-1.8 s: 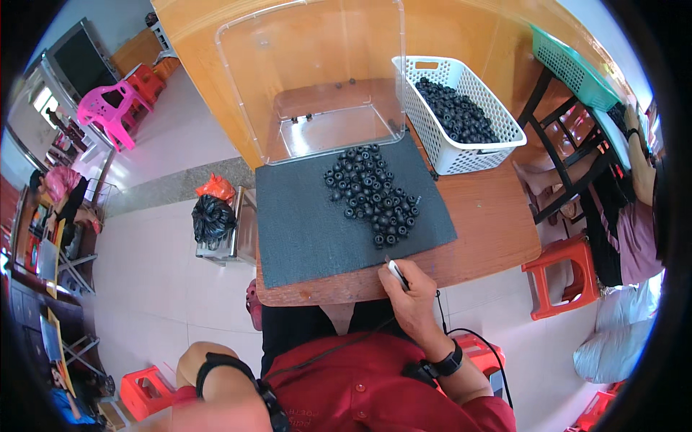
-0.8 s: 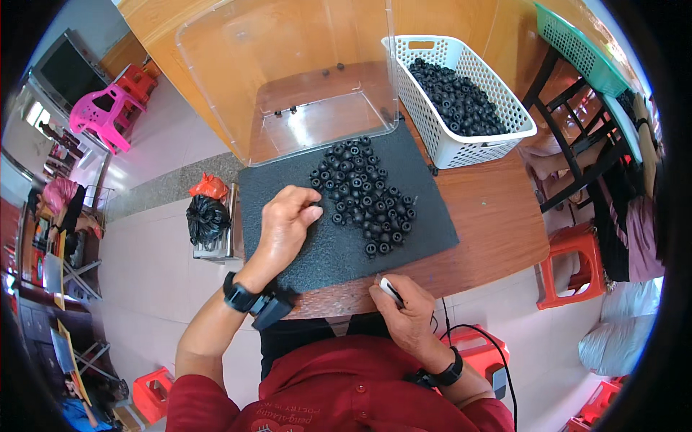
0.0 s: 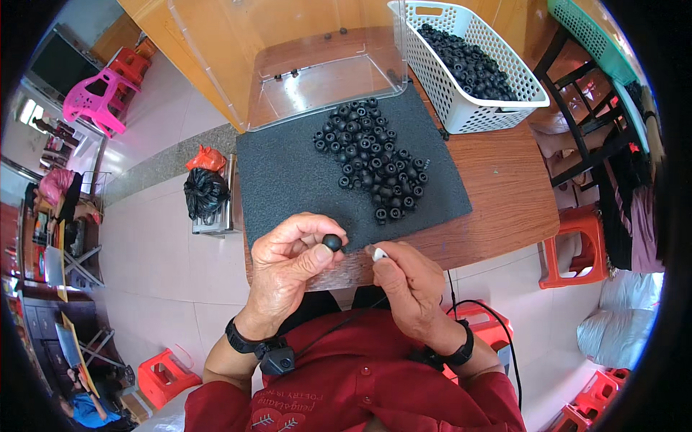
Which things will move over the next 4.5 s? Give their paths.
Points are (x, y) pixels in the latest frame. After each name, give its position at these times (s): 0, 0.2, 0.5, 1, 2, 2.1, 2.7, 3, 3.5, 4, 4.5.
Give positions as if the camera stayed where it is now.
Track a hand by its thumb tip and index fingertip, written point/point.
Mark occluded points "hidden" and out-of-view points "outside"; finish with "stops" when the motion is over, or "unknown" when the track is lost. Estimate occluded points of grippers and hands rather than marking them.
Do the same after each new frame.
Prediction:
white utility knife: (384, 258) (375, 257) (369, 256) (367, 258) (364, 262) (364, 262) (366, 270) (388, 255) (376, 258) (374, 261) (369, 261)
black plastic ball-shaped part: (332, 242) (338, 251) (342, 253) (343, 257) stops
left hand: (327, 255)/(329, 233) (334, 264)/(338, 243) (336, 267)/(338, 244) (337, 268)/(338, 247) (329, 268)/(340, 252) (328, 268)/(340, 252) (333, 269)/(345, 258) (332, 267)/(341, 252) (337, 270)/(346, 253) (331, 269)/(342, 253) (323, 264)/(336, 251)
right hand: (371, 269)/(372, 259) (364, 268)/(363, 257) (357, 267)/(359, 256) (353, 268)/(361, 258) (347, 275)/(363, 256) (346, 277)/(364, 255) (343, 283)/(366, 274) (365, 265)/(368, 260) (354, 270)/(356, 268) (351, 271)/(354, 268) (348, 278)/(364, 255)

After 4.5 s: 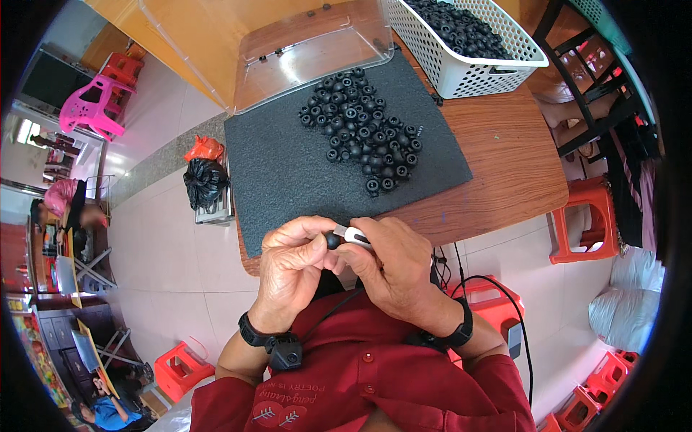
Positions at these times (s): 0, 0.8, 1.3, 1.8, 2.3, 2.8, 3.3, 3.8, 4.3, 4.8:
white utility knife: (360, 238) (360, 242) (357, 243) (371, 229) (371, 233) (376, 232) (375, 230) (375, 231) (368, 248) (369, 245)
left hand: (312, 243)/(326, 228) (318, 246)/(330, 232) (322, 244)/(334, 233) (326, 244)/(328, 228) (340, 260)/(335, 239) (330, 249)/(335, 236) (333, 256)/(334, 236) (328, 253)/(333, 233) (323, 248)/(329, 230) (327, 251)/(332, 235)
right hand: (338, 256)/(355, 232) (336, 261)/(359, 230) (341, 259)/(363, 242) (358, 244)/(353, 244) (349, 247)/(351, 254) (353, 244)/(353, 251) (351, 242)/(352, 247) (351, 241)/(352, 246) (342, 260)/(350, 238) (345, 255)/(352, 242)

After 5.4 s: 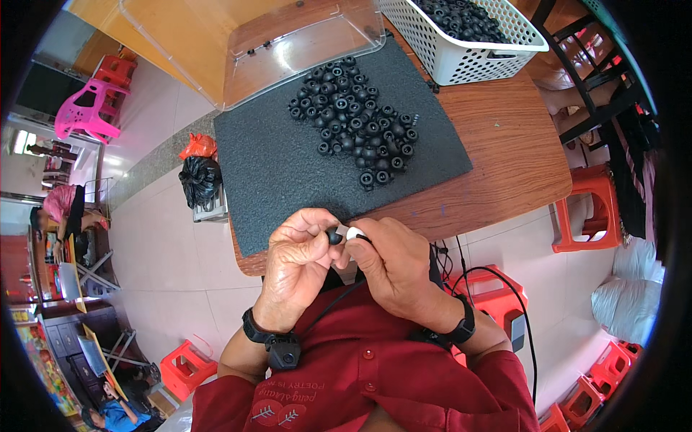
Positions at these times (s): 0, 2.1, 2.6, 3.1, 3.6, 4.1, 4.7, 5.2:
white utility knife: (358, 235) (388, 240) (377, 244) (373, 245) (379, 232) (381, 231) (379, 239) (361, 232)
black plastic ball-shaped part: (296, 112) (296, 112) (296, 121) (306, 155) (319, 200) (344, 233) (341, 240) (333, 238)
left hand: (316, 239)/(325, 223) (326, 32)/(321, 28) (298, 137)/(296, 121) (295, 150)/(289, 141) (303, 189)/(317, 185) (329, 236)/(339, 222) (329, 251)/(335, 229) (319, 246)/(330, 229)
right hand: (346, 249)/(354, 238) (369, 251)/(379, 241) (357, 255)/(368, 246) (354, 255)/(365, 246) (353, 244)/(361, 233) (351, 240)/(361, 229) (352, 247)/(356, 242) (352, 246)/(354, 239)

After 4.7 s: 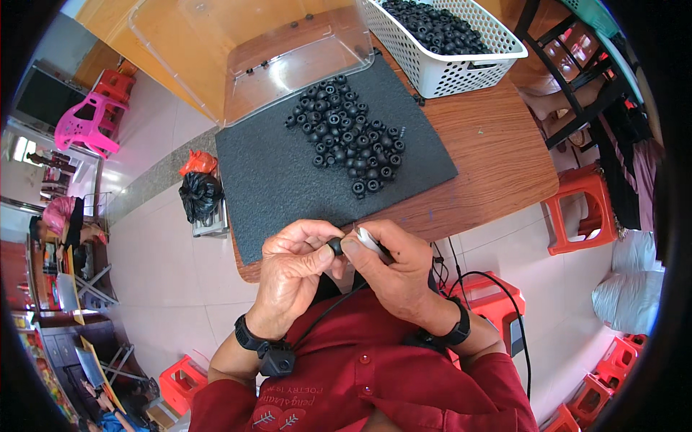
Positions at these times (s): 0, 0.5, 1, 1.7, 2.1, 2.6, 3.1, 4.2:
white utility knife: (370, 242) (353, 236) (350, 239) (351, 239) (354, 243) (354, 243) (356, 255) (366, 240)
right hand: (345, 249)/(349, 245) (345, 249)/(348, 242) (341, 253)/(349, 241) (341, 253)/(353, 236) (337, 258)/(357, 229) (340, 254)/(359, 233) (341, 263)/(360, 251) (347, 254)/(357, 245)

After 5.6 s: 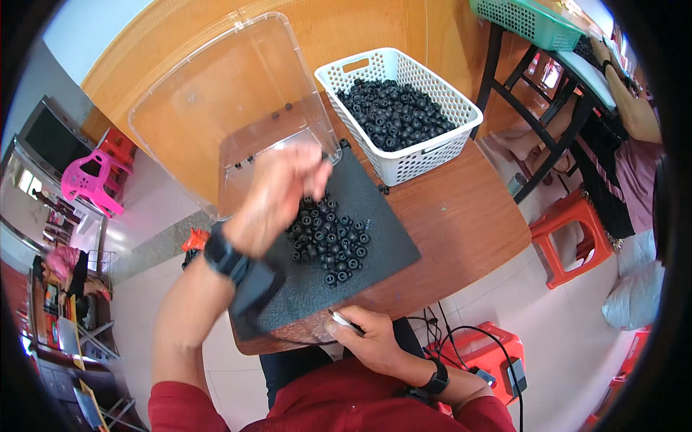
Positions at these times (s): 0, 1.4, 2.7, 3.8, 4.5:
white utility knife: (347, 322) (347, 321) (329, 319) (331, 322) (324, 322)
black plastic ball-shaped part: hidden (267, 231) (308, 329) stops
left hand: (310, 154)/(318, 159) (262, 240)/(259, 230) (311, 340)/(302, 323) (307, 337)/(304, 320) (295, 333)/(303, 319)
right hand: (328, 329)/(331, 326) (330, 328)/(332, 326) (311, 329)/(316, 333) (317, 334)/(316, 338) (319, 331)/(323, 330)

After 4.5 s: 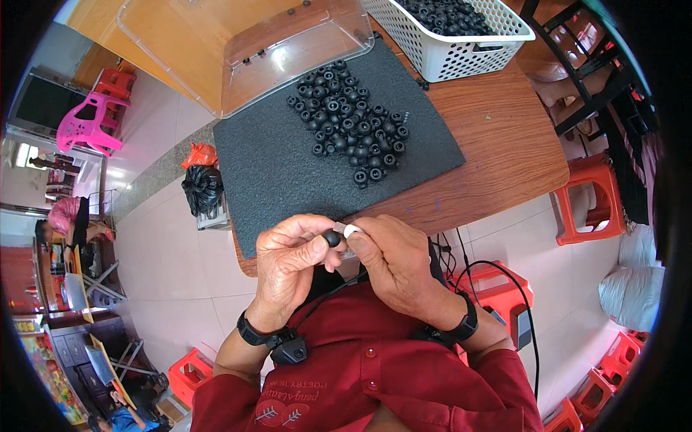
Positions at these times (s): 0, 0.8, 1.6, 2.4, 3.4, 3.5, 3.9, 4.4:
white utility knife: (355, 232) (356, 241) (368, 235) (373, 242) (373, 235) stops
black plastic ball-shaped part: (331, 238) (332, 242) (334, 239) (335, 217) hidden hidden hidden hidden
black plastic ball-shaped part: (292, 100) (292, 100) (292, 100) (292, 100) (292, 100) (292, 100) (294, 104) (282, 130)
left hand: (317, 246)/(327, 228) (316, 247)/(327, 234) (323, 246)/(333, 233) (323, 222)/(329, 216) (276, 107)/(280, 101) (274, 123)/(278, 108) (285, 118)/(289, 107) (282, 144)/(278, 133)
right hand: (349, 244)/(353, 243) (334, 257)/(360, 244) (343, 250)/(352, 244) (350, 249)/(352, 244) stops

